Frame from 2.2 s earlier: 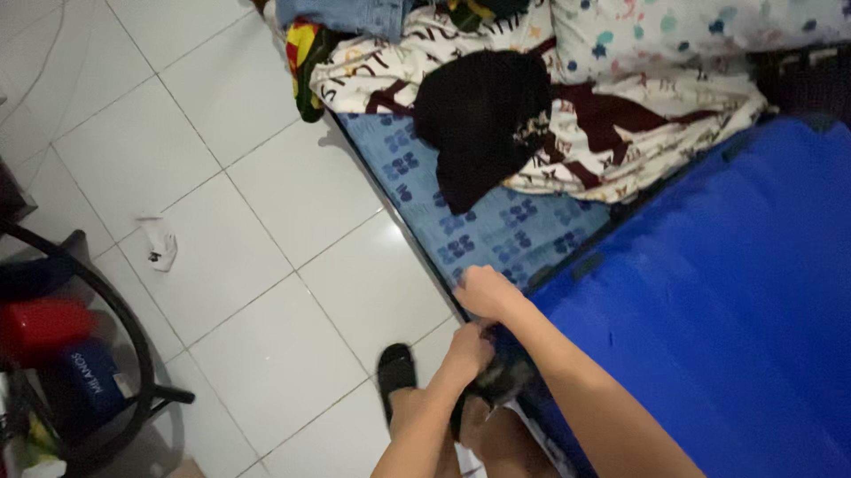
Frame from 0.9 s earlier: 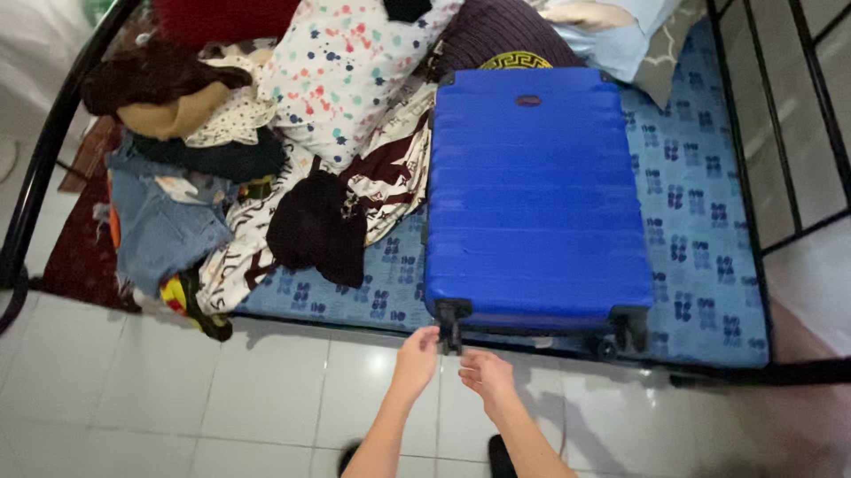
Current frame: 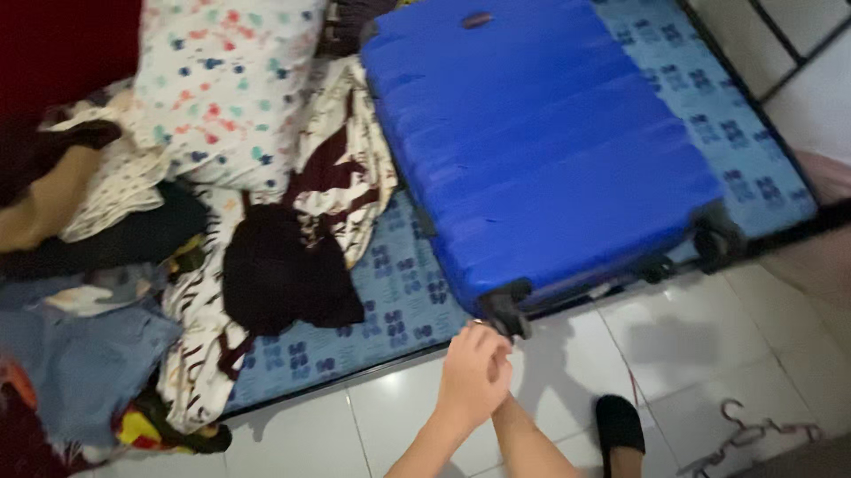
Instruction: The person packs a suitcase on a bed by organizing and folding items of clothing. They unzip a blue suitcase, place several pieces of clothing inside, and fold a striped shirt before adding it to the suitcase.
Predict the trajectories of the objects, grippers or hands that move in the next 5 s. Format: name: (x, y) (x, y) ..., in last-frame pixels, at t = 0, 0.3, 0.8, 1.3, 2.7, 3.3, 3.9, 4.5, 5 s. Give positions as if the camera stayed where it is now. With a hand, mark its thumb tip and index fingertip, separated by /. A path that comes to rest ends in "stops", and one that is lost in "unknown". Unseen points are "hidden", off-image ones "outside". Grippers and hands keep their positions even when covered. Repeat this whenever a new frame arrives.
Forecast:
blue hard-shell suitcase: (539, 153) (504, 159) (514, 153) (498, 150) (484, 129) (490, 138) (478, 142) (473, 209) (495, 194)
left hand: (502, 365)/(504, 352) (535, 349)/(543, 325) (584, 312)/(595, 283) (678, 225)/(665, 206) (580, 19)/(566, 17) (582, 14)/(571, 15) (566, 8)/outside (656, 196)/(640, 181) (709, 170)/(681, 145)
right hand: (495, 335)/(477, 324) (494, 345)/(495, 328) (655, 274)/(644, 269) (653, 228)/(645, 227) (538, 34)/(535, 38) (535, 31)/(531, 27) (514, 12)/(505, 16) (598, 152)/(592, 174) (630, 107)/(613, 143)

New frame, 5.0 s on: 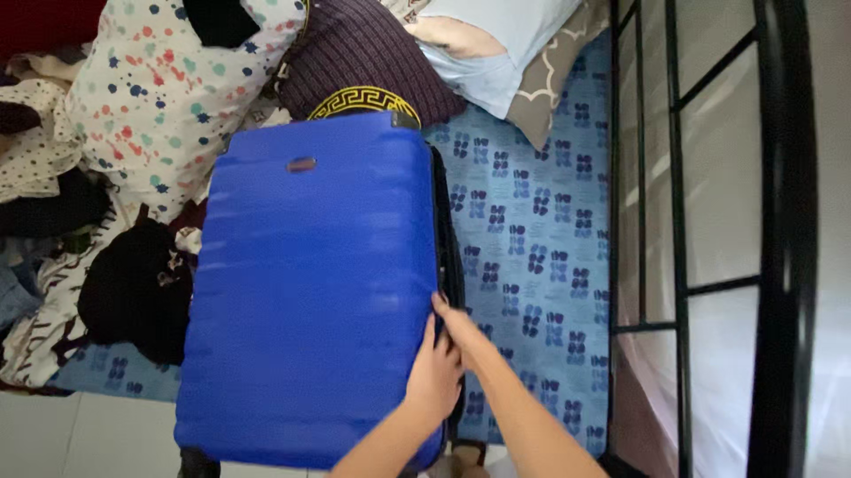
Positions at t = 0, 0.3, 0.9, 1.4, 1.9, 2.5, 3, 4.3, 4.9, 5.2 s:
blue hard-shell suitcase: (316, 299) (313, 307) (341, 298) (341, 298) (345, 272) (327, 284) (340, 287) (370, 252) (362, 246) (345, 239)
left hand: (458, 386)/(463, 348) (448, 402)/(455, 355) (397, 267)/(390, 238) (395, 130)/(381, 112) (447, 169)/(440, 167) (442, 164)/(440, 166) (293, 165)/(279, 156) (318, 164)/(315, 160) (280, 155)/(276, 153) (262, 124)/(261, 130)
right hand: (435, 294)/(437, 306) (431, 305)/(430, 325) (440, 240)/(436, 234) (439, 105)/(432, 98) (465, 157)/(460, 156) (446, 142)/(440, 149) (335, 132)/(340, 138) (288, 122)/(298, 131) (280, 120)/(292, 128) (271, 114)/(276, 118)

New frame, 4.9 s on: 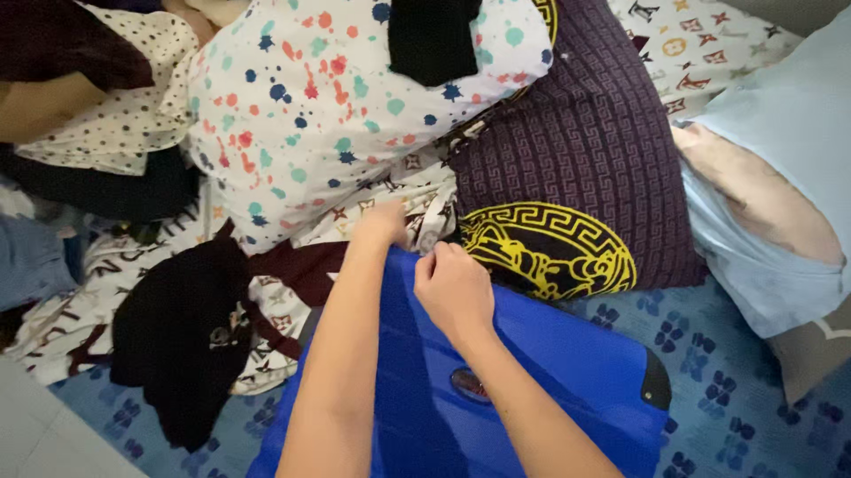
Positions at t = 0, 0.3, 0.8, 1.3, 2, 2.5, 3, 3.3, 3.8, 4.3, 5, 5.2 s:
blue hard-shell suitcase: (445, 418) (433, 441) outside outside outside outside outside outside outside outside (253, 471) (275, 455)
left hand: (398, 237)/(395, 228) (399, 246)/(393, 243) outside/(389, 441) outside outside outside outside outside outside outside outside outside
right hand: (427, 254)/(437, 265) (420, 258)/(424, 260) (417, 465)/(429, 409) outside outside outside outside outside outside outside outside outside

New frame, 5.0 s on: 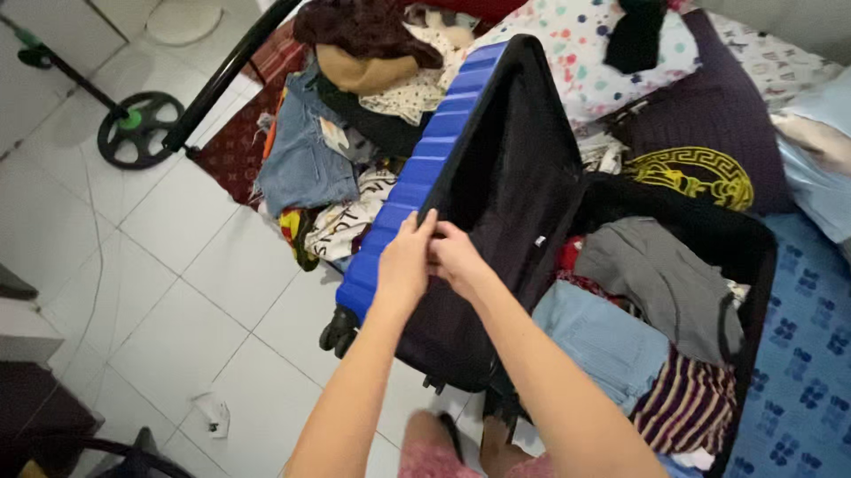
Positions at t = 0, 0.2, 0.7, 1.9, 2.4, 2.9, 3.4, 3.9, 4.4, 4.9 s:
blue hard-shell suitcase: (552, 259) (553, 257) (541, 274) (512, 282) stops
gray thin-striped shirt: (658, 281) (658, 281) (658, 281) (658, 281) (658, 281) (614, 268) (635, 245) (715, 241) (737, 249) (692, 209)
left hand: (422, 253)/(431, 213) (393, 246)/(406, 210) (390, 222)/(390, 200) (540, 313)/(558, 304) (641, 330)/(650, 319) (669, 328)/(677, 296) (683, 285)/(735, 258) (695, 172)/(679, 170) (804, 202)/(837, 157) (679, 90)/(683, 65)
right hand: (422, 241)/(419, 228) (406, 250)/(398, 227) (397, 220)/(390, 212) (581, 344)/(579, 334) (672, 356)/(664, 343) (669, 340)/(670, 339) (692, 273)/(693, 267) (833, 233)/(814, 212) (808, 195)/(785, 160) outside

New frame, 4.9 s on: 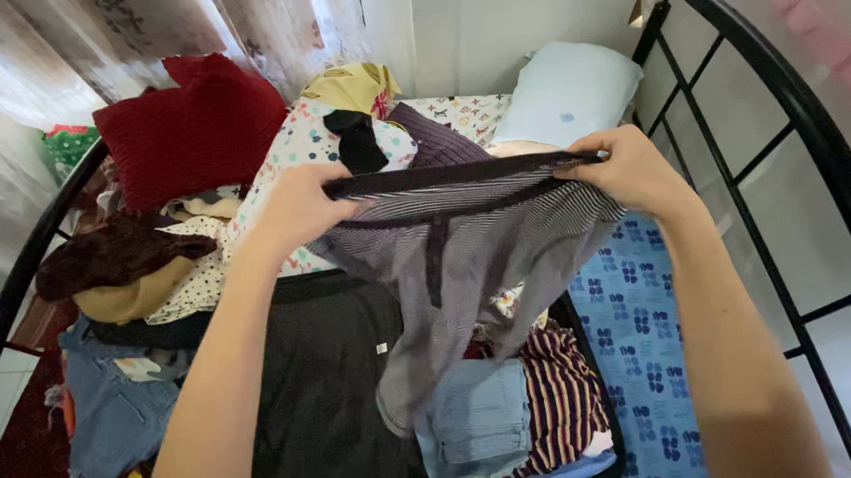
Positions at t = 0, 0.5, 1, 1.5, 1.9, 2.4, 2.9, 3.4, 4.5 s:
gray thin-striped shirt: (459, 259) (460, 265) (441, 252) (443, 290) (433, 293) (408, 286) (371, 336) (365, 302) (398, 255)
left hand: (365, 208)/(359, 187) (359, 229)/(347, 208) (325, 196)/(303, 184) (433, 218)/(447, 223) (425, 236)/(419, 209) (369, 263)/(361, 233) (374, 325)/(357, 317) (316, 248)/(284, 230) (318, 291)/(355, 275)
right hand: (561, 176)/(562, 160) (560, 186)/(579, 186) (588, 151)/(577, 137) (435, 246)/(431, 210) (455, 243)/(437, 212) (459, 214)/(439, 203) (381, 245)/(361, 237) (342, 257)/(339, 256) (431, 182)/(388, 189)

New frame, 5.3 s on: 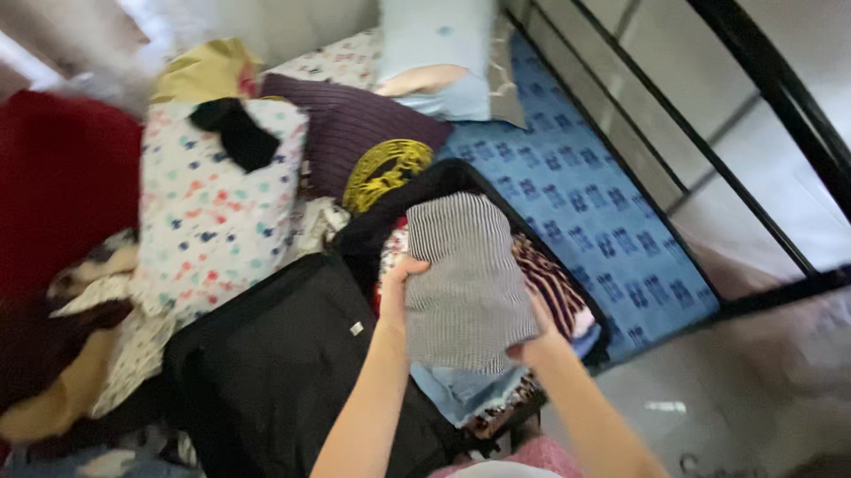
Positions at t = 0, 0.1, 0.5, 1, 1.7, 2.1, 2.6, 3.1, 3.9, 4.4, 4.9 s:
gray thin-striped shirt: (465, 281) (480, 283) (553, 263) (639, 224) (599, 210) stops
white Mickey Mouse print garment: (395, 250) (395, 250) (395, 250) (395, 250) (395, 250) (395, 250) (395, 250) (395, 250) (543, 170) (557, 181) (552, 219)
left hand: (421, 267)/(436, 254) (435, 258)/(452, 246) (478, 207)/(492, 209) (617, 192)/(624, 203) (608, 219)/(585, 223) (543, 217)/(532, 212) (463, 284)/(457, 268) (461, 280)/(440, 255) (447, 213)/(447, 217) (499, 237)/(464, 230) (460, 265)/(477, 251)
right hand: (520, 278)/(490, 287) (530, 306)/(493, 302) (665, 277)/(648, 271) (681, 213)/(681, 196) (670, 242)/(659, 244) (573, 197)/(560, 195) (490, 252)/(481, 250) (465, 249)/(461, 253) (516, 183)/(503, 193) (501, 208)/(482, 230) (491, 239)/(479, 224)

